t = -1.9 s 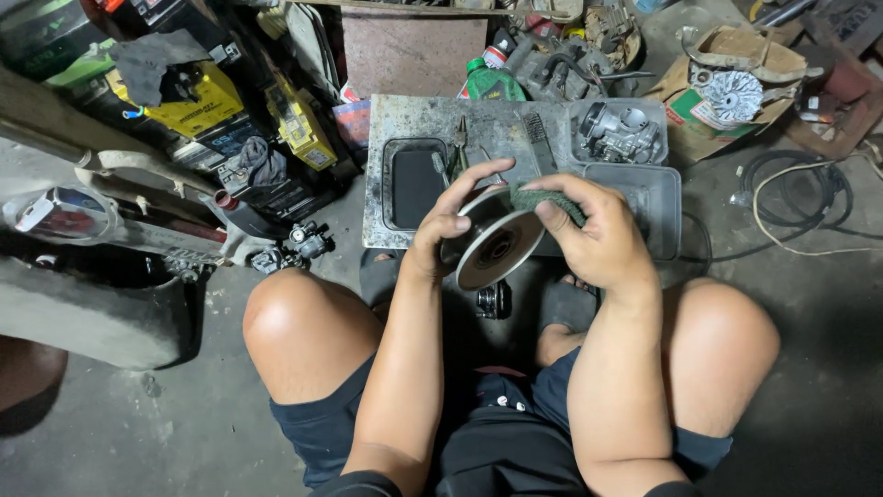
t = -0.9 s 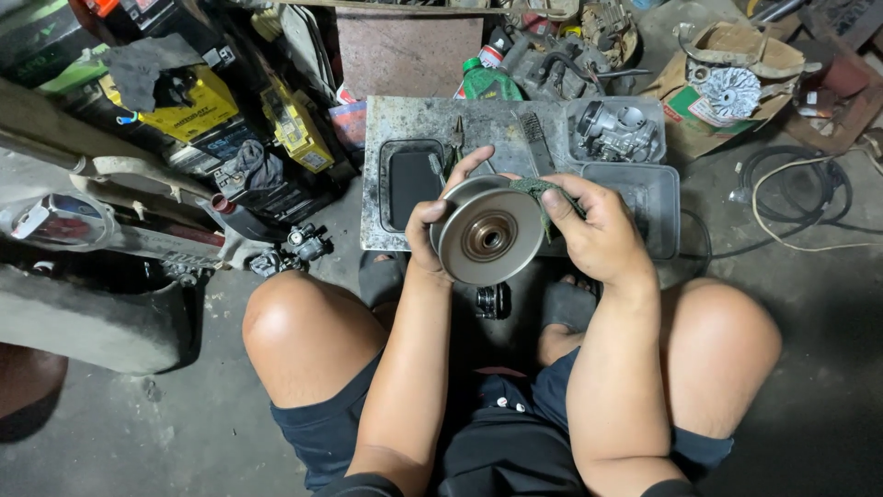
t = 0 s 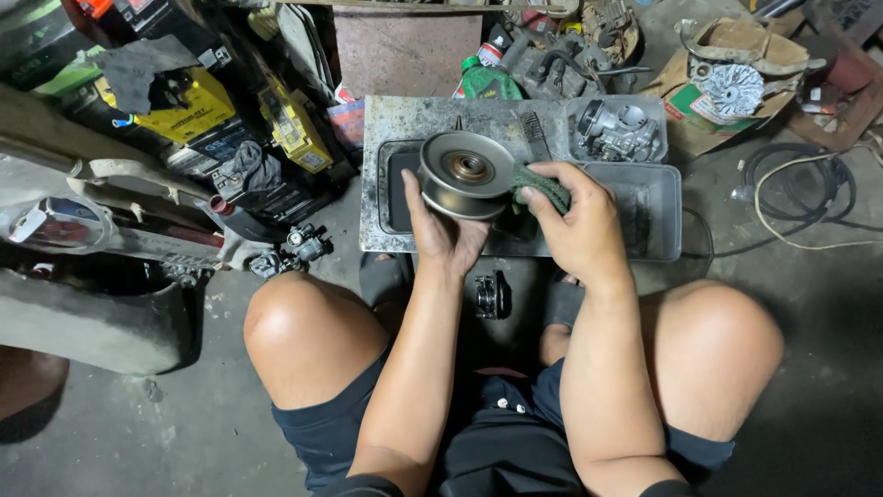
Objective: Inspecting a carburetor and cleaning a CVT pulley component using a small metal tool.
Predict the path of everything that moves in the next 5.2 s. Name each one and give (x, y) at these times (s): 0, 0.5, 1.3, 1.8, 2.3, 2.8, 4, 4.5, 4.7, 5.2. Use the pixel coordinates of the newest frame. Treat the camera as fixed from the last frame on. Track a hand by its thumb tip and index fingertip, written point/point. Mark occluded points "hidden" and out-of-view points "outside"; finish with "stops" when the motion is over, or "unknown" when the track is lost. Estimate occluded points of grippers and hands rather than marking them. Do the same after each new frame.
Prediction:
metal CVT pulley assembly: (466, 175) (479, 182) (454, 172) (455, 176) (489, 209) (476, 203) (474, 205) (491, 215) (487, 209) (483, 213)
green cleaning rag: (539, 189) (527, 207) (488, 210) (512, 213) (551, 198) (551, 188) (498, 209) (521, 226) (512, 228) (510, 231)
left hand: (406, 165)/(457, 147) (431, 169)/(458, 153) (385, 170)/(444, 149) (394, 173)/(434, 149) (435, 181)/(479, 148) (421, 181)/(458, 151) (430, 196)/(455, 151) (461, 209)/(486, 155) (451, 206)/(477, 152) (443, 209)/(479, 150)
right hand: (529, 191)/(529, 169) (505, 207)/(499, 186) (477, 220)/(469, 212) (505, 200)/(501, 188) (529, 188)/(539, 168) (575, 157)/(578, 148) (494, 213)/(495, 190) (513, 220)/(523, 197) (509, 217)/(524, 203) (499, 220)/(514, 201)

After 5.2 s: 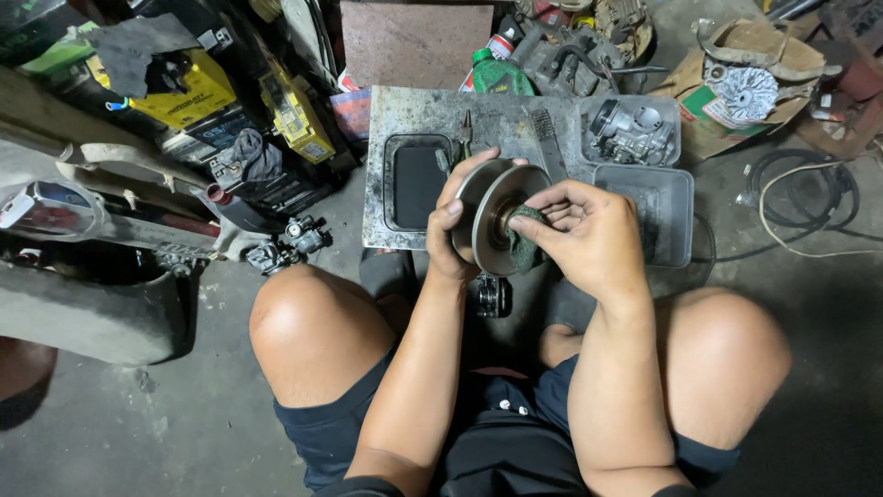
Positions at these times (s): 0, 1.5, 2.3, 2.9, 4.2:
metal CVT pulley assembly: (498, 215) (484, 186) (523, 211) (541, 245) (510, 222)
green cleaning rag: (524, 235) (559, 205) (595, 204) (614, 211) (592, 183)
left hand: (458, 211)/(496, 149) (420, 171)/(460, 156) (471, 195)/(519, 149) (516, 220)/(552, 198) (458, 200)/(504, 147)
right hand: (514, 223)/(530, 204) (506, 249)/(560, 166) (557, 189)/(582, 184) (557, 209)/(579, 201) (576, 187)/(634, 144)

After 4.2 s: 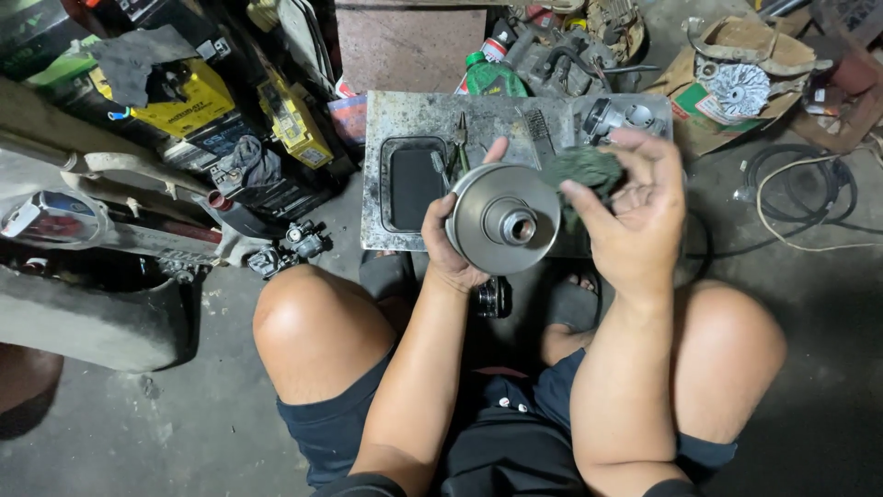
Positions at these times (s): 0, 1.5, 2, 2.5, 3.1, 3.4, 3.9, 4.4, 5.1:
metal CVT pulley assembly: (504, 218) (489, 194) (480, 191) (491, 192) (487, 196) (481, 195) (473, 189) (476, 189) (479, 198)
green cleaning rag: (581, 177) (524, 188) (524, 192) (540, 191) (527, 178) (530, 211) (521, 206) (522, 221) (538, 189)
left hand: (451, 198)/(495, 145) (489, 202)/(462, 130) (476, 203)/(453, 129) (484, 215)/(460, 129) (454, 203)/(462, 132) (447, 203)/(450, 132) (438, 191)/(443, 132) (467, 213)/(440, 136) (430, 196)/(457, 136)
right hand: (565, 181)/(620, 138) (517, 178)/(524, 164) (524, 199)/(524, 168) (547, 171)/(544, 155) (525, 184)/(530, 161) (533, 186)/(541, 174) (515, 194)/(511, 174) (522, 191)/(525, 182) (551, 167)/(538, 152)

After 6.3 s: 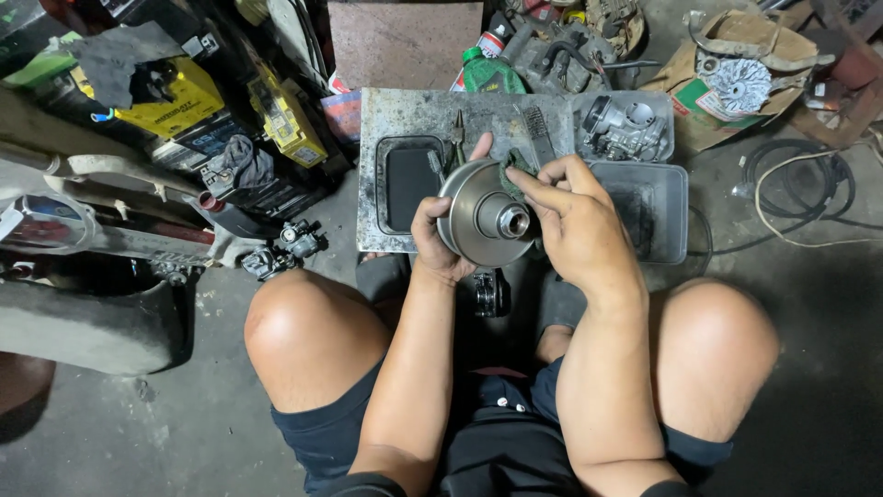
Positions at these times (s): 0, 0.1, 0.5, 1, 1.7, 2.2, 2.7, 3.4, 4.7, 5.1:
metal CVT pulley assembly: (488, 213) (487, 209) (470, 191) (472, 185) (475, 196) (484, 201) (441, 180) (437, 184) (505, 199) (518, 197)
green cleaning rag: (517, 173) (516, 172) (520, 238) (476, 237) (518, 205) (537, 171) (557, 157) (523, 185) hidden hidden
left hand: (446, 205)/(479, 143) (447, 203)/(473, 137) (424, 191)/(437, 134) (437, 199)/(430, 137) (425, 201)/(437, 133) (434, 199)/(460, 133) (403, 191)/(428, 114) (388, 201)/(408, 122) (465, 176)/(484, 125) (497, 173)/(499, 119)
right hand: (536, 190)/(511, 170) (537, 197)/(510, 171) (528, 231)/(504, 224) (488, 228)/(461, 198) (542, 202)/(510, 171) (563, 168)/(542, 133) (599, 148)/(605, 113) (540, 166)/(541, 159) (492, 279)/(509, 142) (494, 267)/(520, 137)

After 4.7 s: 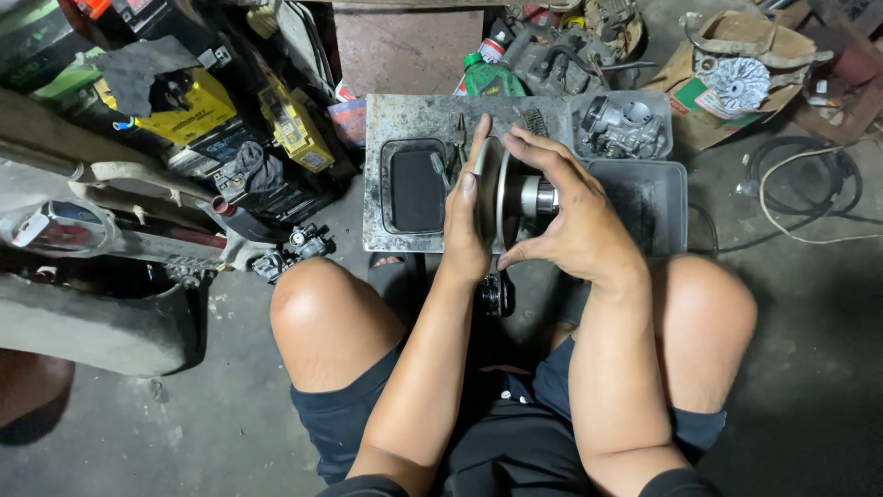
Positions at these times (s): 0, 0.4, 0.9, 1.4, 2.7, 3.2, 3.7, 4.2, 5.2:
metal CVT pulley assembly: (504, 195) (517, 192) (521, 191) (529, 186) (510, 185) (525, 182) (526, 178) (518, 176) (514, 177)
left hand: (465, 173)/(483, 124) (495, 169)/(497, 118) (515, 171)/(505, 116) (521, 194)/(503, 112) (509, 168)/(503, 130) (524, 189)/(502, 116) (485, 206)/(502, 117) (486, 188)/(490, 119) (507, 192)/(490, 118)
right hand: (493, 272)/(506, 139) (495, 261)/(517, 134) (494, 258)/(529, 130) (510, 259)/(548, 122) (484, 247)/(513, 127) (514, 240)/(539, 119) (510, 245)/(543, 119) (500, 249)/(531, 117) (490, 242)/(525, 121)

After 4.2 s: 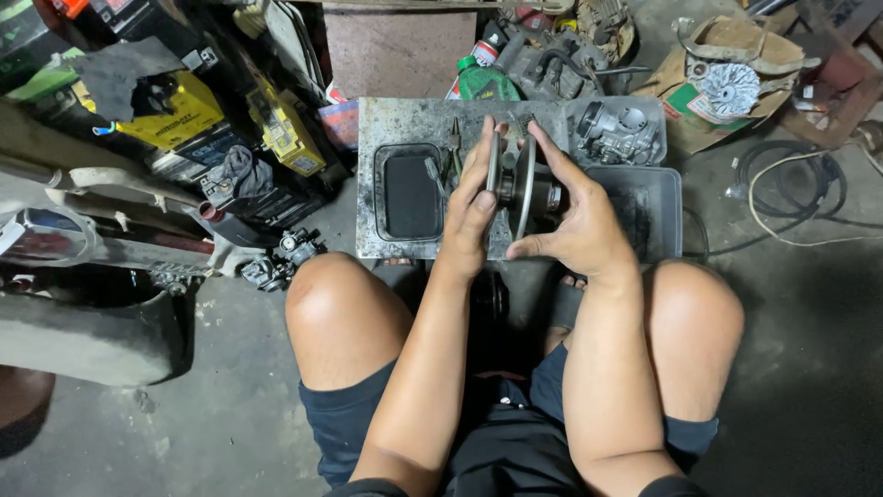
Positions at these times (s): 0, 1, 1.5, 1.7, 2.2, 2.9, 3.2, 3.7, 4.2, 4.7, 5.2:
left hand: (487, 198)/(490, 126) (509, 202)/(490, 126) (525, 222)/(490, 123) (498, 219)/(484, 123) (470, 178)/(501, 141) (523, 224)/(495, 130) (527, 232)/(497, 131) (499, 215)/(489, 137) (497, 214)/(487, 142) (486, 230)/(482, 144) (517, 235)/(489, 142)
right hand: (501, 259)/(532, 125) (491, 253)/(527, 129) (515, 251)/(538, 120) (501, 258)/(525, 130) (488, 269)/(512, 135) (505, 249)/(527, 133) (515, 254)/(533, 136) (507, 237)/(521, 143) (507, 235)/(519, 145) (532, 260)/(522, 142) (498, 259)/(521, 141)

